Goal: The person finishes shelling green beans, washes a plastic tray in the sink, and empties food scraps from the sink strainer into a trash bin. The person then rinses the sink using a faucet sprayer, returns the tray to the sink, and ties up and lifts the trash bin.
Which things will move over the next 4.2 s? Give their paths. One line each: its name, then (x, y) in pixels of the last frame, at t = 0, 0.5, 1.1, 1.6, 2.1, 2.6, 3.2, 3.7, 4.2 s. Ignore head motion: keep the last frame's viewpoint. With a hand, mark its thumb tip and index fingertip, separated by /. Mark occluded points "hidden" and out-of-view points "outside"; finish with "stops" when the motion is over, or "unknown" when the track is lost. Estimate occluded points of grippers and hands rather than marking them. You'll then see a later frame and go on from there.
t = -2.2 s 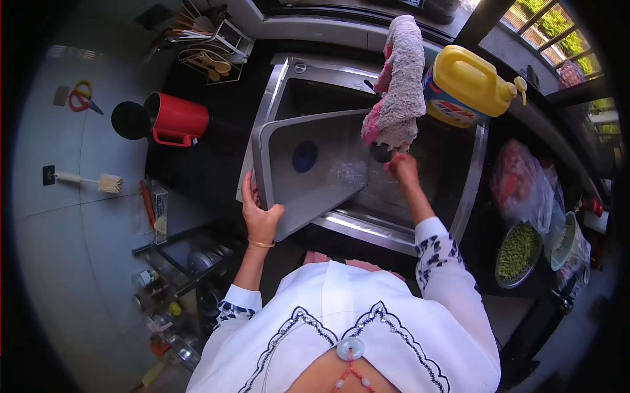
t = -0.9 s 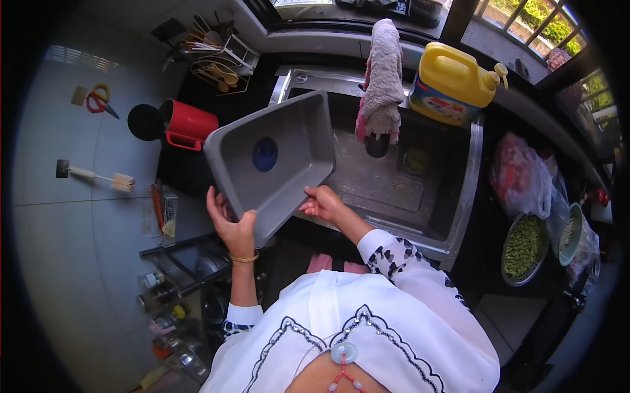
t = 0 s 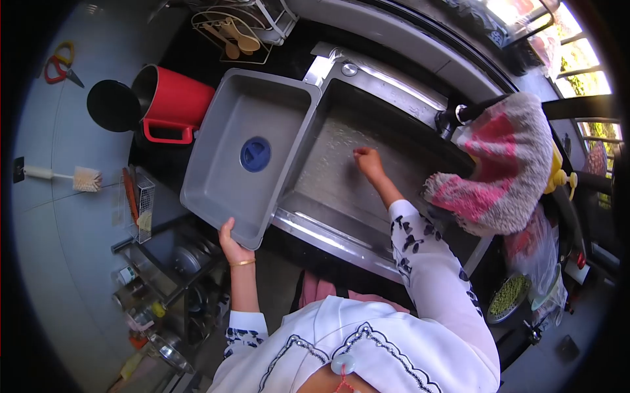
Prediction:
left hand: (230, 220)/(231, 209) (221, 240)/(224, 229) (324, 221)/(320, 209) (323, 222)/(320, 214) stops
right hand: (354, 152)/(354, 150) (324, 145)/(325, 139) (358, 128)/(361, 124) (302, 188)/(301, 183) (411, 222)/(407, 217) (324, 200)/(320, 197) (323, 180)/(321, 179) (346, 123)/(345, 117) (421, 167)/(423, 159)

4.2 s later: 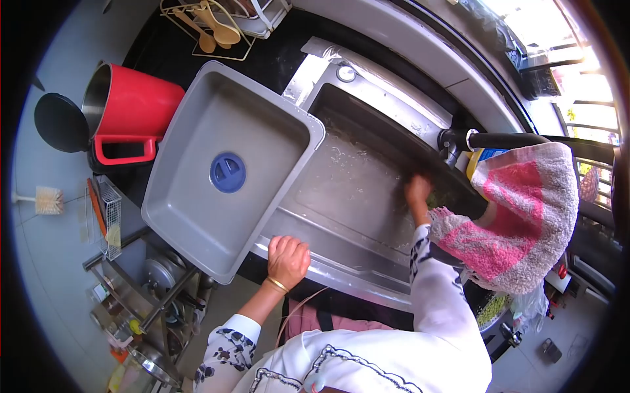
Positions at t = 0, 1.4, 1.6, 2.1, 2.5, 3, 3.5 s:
right hand: (408, 183)/(410, 173) (390, 246)/(388, 244) (387, 255)/(386, 255) (370, 241)/(368, 238) (410, 255)/(410, 255) (428, 223)/(426, 215) (431, 214)/(432, 212)

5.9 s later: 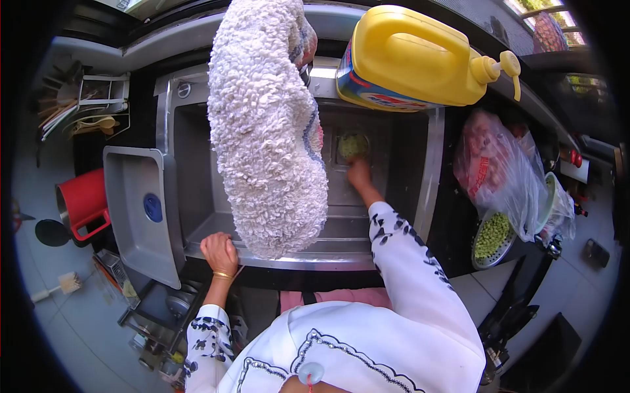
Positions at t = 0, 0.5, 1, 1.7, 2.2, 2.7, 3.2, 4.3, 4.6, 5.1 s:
handful of food scraps: (353, 145) (353, 145) (353, 145) (353, 145) (348, 145) (351, 144) hidden (327, 221) (199, 324) (174, 280)
right hand: (352, 164)/(349, 157) (355, 163)/(351, 156) (352, 162)/(352, 157) (349, 160)/(350, 158) (343, 126)/(347, 122) (353, 144)/(364, 130) (341, 147)/(351, 137) (321, 209)/(314, 204) (185, 316)/(187, 312) (175, 280)/(174, 277)

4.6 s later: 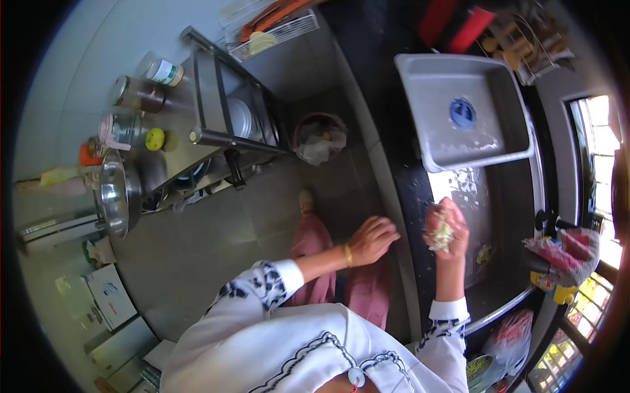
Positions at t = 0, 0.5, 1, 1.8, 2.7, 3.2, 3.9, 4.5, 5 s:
handful of food scraps: (441, 234) (300, 115) (312, 123) hidden hidden hidden hidden hidden hidden
orange trash bin with plastic liner: (320, 137) (320, 137) (320, 137) (322, 157) hidden hidden hidden hidden (357, 207)
round metal sink strainer: (484, 255) (484, 255) (484, 255) (484, 255) (484, 255) hidden hidden hidden (495, 275)
left hand: (388, 242)/(395, 236) (234, 261)/(235, 257) (255, 238)/(255, 236) (320, 166)/(316, 165) (355, 229)/(357, 225) (335, 238)/(332, 229) (329, 260)/(328, 253) (325, 266)/(323, 260) (313, 270)/(312, 262)
right hand: (452, 213)/(444, 209) (298, 115)/(301, 113) (325, 133)/(323, 133) (364, 227)/(361, 225) (487, 268)/(485, 267) (475, 250)/(478, 244) (475, 252)/(483, 248) (483, 257)/(485, 257) (486, 282)/(487, 283)

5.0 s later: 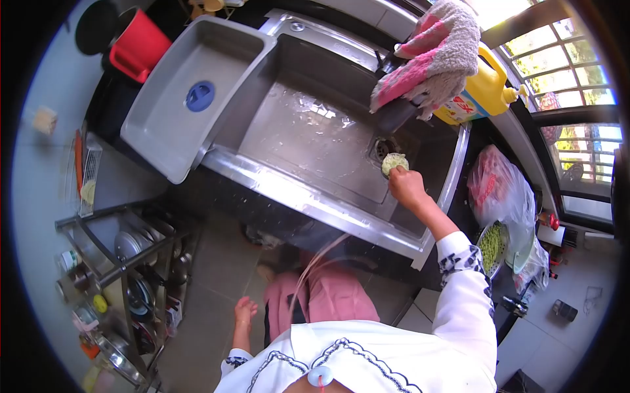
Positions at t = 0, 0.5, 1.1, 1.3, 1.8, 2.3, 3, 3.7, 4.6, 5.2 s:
round metal sink strainer: (395, 165) (253, 265) (250, 240) (252, 234) (253, 225) (261, 229) (251, 240) (256, 288) (344, 182) (369, 157)
left hand: (251, 303)/(248, 297) (235, 326)/(232, 321) (249, 249)/(241, 241) (256, 237)/(244, 227) (256, 231)/(247, 221) (264, 236)/(254, 227) (245, 244)/(249, 240) (235, 283)/(252, 276) (327, 165)/(338, 163) (360, 144)/(367, 146)
right hand: (393, 180)/(395, 179) (262, 284)/(263, 283) (258, 236)/(258, 237) (258, 233)/(258, 234) (263, 225)/(261, 219) (271, 230)/(266, 225) (270, 239)/(263, 232) (263, 305)/(261, 301) (377, 149)/(377, 147) (376, 153)/(376, 150)

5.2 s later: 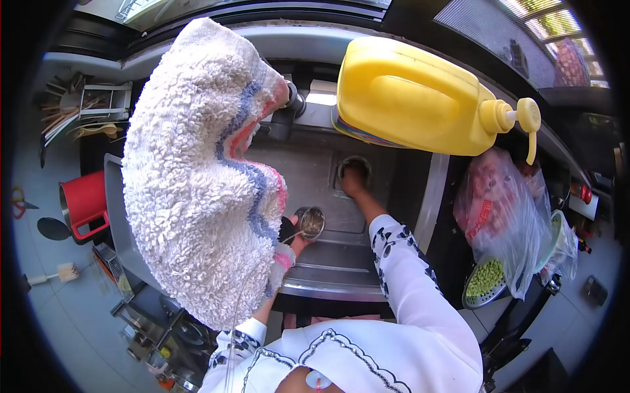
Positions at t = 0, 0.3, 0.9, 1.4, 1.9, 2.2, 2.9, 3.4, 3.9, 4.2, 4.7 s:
round metal sink strainer: (310, 222) (320, 198) (354, 174) (353, 172) (335, 207) (335, 207) (335, 207) (335, 207) hidden hidden hidden
black faucet sprayer: (285, 230) (285, 230) (285, 230) (285, 230) (285, 230) (285, 230) (285, 230) (285, 230) (266, 218) (202, 178) (178, 168)
left hand: (292, 216)/(305, 210) (304, 191)/(316, 188) (311, 194)/(316, 195) (276, 222)/(281, 219) (240, 224)/(248, 224) (238, 232)/(245, 228) (262, 218)/(266, 211) (256, 244)/(251, 232) (233, 259)/(224, 249) stops
right hand: (345, 174)/(345, 169) (345, 200)/(344, 197) (359, 185)/(359, 189) (352, 180)/(354, 182) (264, 153)/(259, 125) (281, 174)/(279, 148) (276, 210)/(272, 203) (319, 251)/(312, 227) (262, 234)/(267, 218) (200, 199)/(208, 177) (172, 178)/(182, 156)

